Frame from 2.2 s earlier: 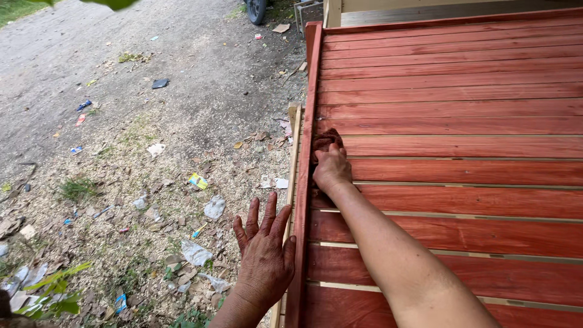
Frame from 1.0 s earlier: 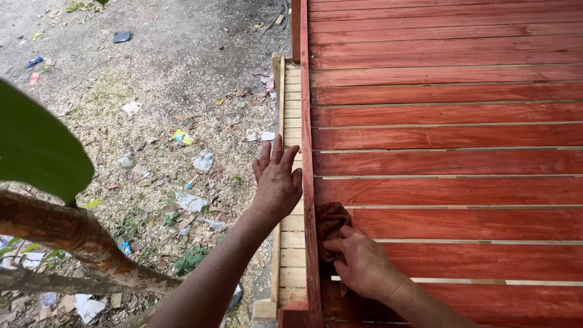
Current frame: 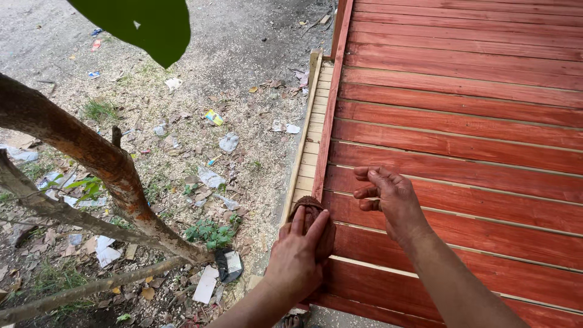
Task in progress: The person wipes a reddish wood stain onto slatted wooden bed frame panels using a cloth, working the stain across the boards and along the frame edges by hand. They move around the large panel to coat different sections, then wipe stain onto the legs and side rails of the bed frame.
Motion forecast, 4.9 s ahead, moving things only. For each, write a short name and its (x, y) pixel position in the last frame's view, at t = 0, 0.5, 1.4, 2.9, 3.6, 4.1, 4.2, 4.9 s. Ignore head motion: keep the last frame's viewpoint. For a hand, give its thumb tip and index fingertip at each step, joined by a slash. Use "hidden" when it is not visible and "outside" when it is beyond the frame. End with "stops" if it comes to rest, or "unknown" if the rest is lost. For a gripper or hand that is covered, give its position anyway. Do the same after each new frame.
reddish-brown staining cloth: (312, 217) (318, 174) (338, 188) (298, 290) (301, 278) (301, 284) (303, 284) (309, 296)
left hand: (318, 266)/(325, 209) (336, 197)/(344, 171) (329, 215)/(353, 198) (295, 305)/(324, 281) (280, 286)/(318, 285) (290, 296)/(323, 287) (290, 294)/(323, 288) (299, 304)/(323, 296)
right hand: (374, 171)/(359, 173) (385, 177)/(371, 175) (407, 195)/(395, 191) (383, 228)/(373, 221) (326, 222)/(327, 217) (304, 232)/(306, 229) (315, 239)/(317, 235) (304, 257)/(306, 251)

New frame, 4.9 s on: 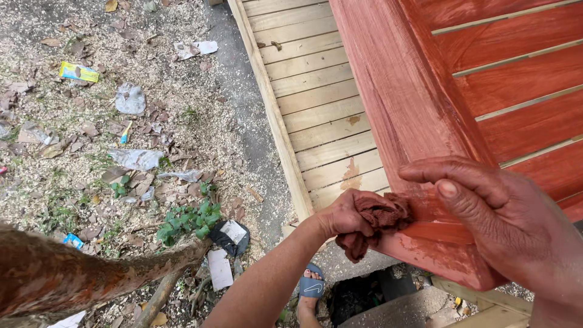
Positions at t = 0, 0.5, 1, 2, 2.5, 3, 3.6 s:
reddish-brown staining cloth: (376, 219) (357, 213) (356, 221) (361, 216) (343, 226) (426, 243) (343, 229)
left hand: (371, 232)/(391, 210) (369, 208)/(369, 190) (360, 221)/(366, 216) (360, 224)/(372, 211) (351, 212)/(354, 210) (448, 275)/(444, 243) (349, 230)/(333, 205)
right hand: (442, 183)/(414, 173) (430, 229)/(407, 188) (405, 284)/(377, 244) unknown

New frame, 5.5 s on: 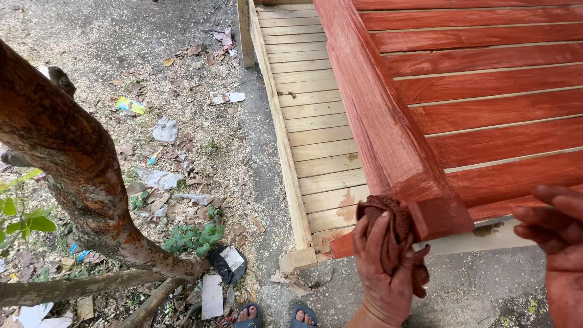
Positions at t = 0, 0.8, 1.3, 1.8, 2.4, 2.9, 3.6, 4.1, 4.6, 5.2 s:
reddish-brown staining cloth: (392, 235) (343, 270) (367, 241) (415, 138) (358, 47) (340, 21) outside outside outside (334, 15)
left hand: (406, 248)/(383, 219) (333, 244)/(329, 246) (377, 239)/(367, 217) (437, 170)/(449, 135) (372, 65)/(377, 51) (356, 37)/(359, 21) outside outside outside/(326, 1) (356, 9)/(371, 49)
right hand: outside/(555, 215) (541, 237)/(525, 226) unknown

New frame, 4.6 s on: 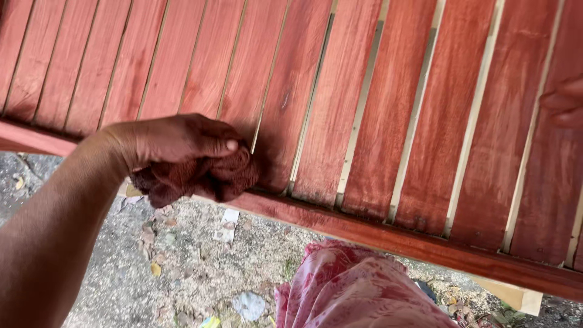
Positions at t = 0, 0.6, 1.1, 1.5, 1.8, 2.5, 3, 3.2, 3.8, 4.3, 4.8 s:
reddish-brown staining cloth: (205, 175) (357, 216) (349, 146) (315, 149) (266, 166) (248, 147) (274, 158) (285, 160) (275, 150) (277, 150) (257, 143)
left hand: (238, 147)/(246, 149) (421, 217)/(433, 176) (320, 122)/(360, 89) (260, 124)/(277, 120) (256, 124)/(268, 126) (241, 107)/(250, 98) (265, 114)/(266, 116) (268, 117)/(270, 115) (281, 102)/(280, 102) (279, 100)/(275, 101) (285, 101)/(285, 102)
right hand: outside/(538, 116) (489, 188)/(464, 142) (423, 212)/(413, 197) (410, 218)/(402, 185) (348, 225)/(357, 227) (307, 213)/(327, 221) (372, 229)/(387, 238) (375, 247)/(405, 250) (333, 237)/(336, 235) (336, 224)/(327, 217) (293, 205)/(279, 192)

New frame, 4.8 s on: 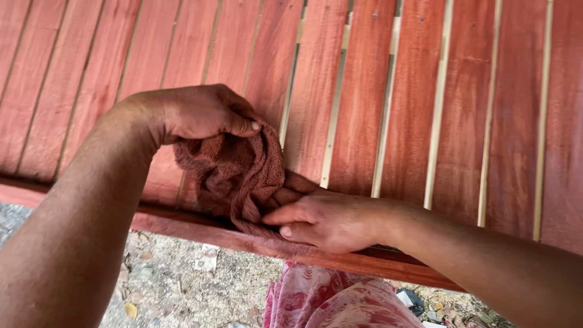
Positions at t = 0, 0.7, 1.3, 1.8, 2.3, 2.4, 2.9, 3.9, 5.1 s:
reddish-brown staining cloth: (239, 175) (344, 208) (376, 228) (281, 185) (339, 207) (380, 215) (511, 249) outside (264, 188)
left hand: (265, 132)/(265, 132) (351, 179)/(344, 166) (332, 227)/(371, 200) (265, 169)/(289, 150) (332, 204)/(349, 183) (367, 212)/(385, 193) (494, 255)/(504, 235) (571, 248)/outside (211, 189)/(257, 164)
right hand: (280, 236)/(264, 223) (450, 277)/(428, 260) (425, 271)/(405, 259) (257, 243)/(255, 220) (369, 255)/(349, 240) (421, 262)/(394, 246) (547, 271)/(526, 275) outside (284, 231)/(298, 236)

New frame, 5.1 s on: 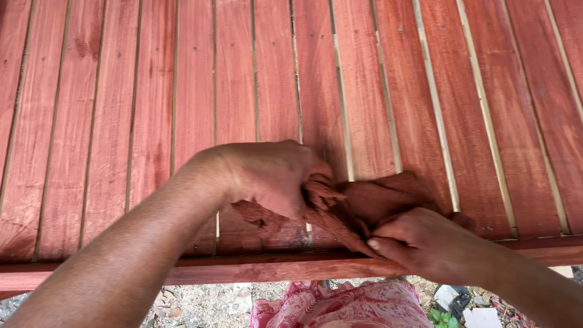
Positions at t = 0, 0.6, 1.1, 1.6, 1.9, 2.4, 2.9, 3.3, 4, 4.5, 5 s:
reddish-brown staining cloth: (342, 208) (260, 199) (321, 212) (320, 205) (244, 213) (110, 222) outside outside outside (95, 228) (194, 225)
left hand: (297, 221)/(330, 186) (216, 206)/(243, 192) (280, 244)/(313, 205) (272, 237)/(300, 217) (172, 238)/(203, 220) (28, 246)/(74, 220) outside outside outside (56, 261)/(85, 220) (155, 269)/(189, 225)
right hand: (372, 246)/(382, 248) (276, 259)/(296, 261) (380, 248)/(377, 243) (369, 243)/(374, 246) (289, 249)/(296, 248) (153, 255)/(169, 245) (48, 255)/(79, 254) outside/(11, 256) outside/(17, 258) (100, 255)/(125, 250) (236, 238)/(261, 242)

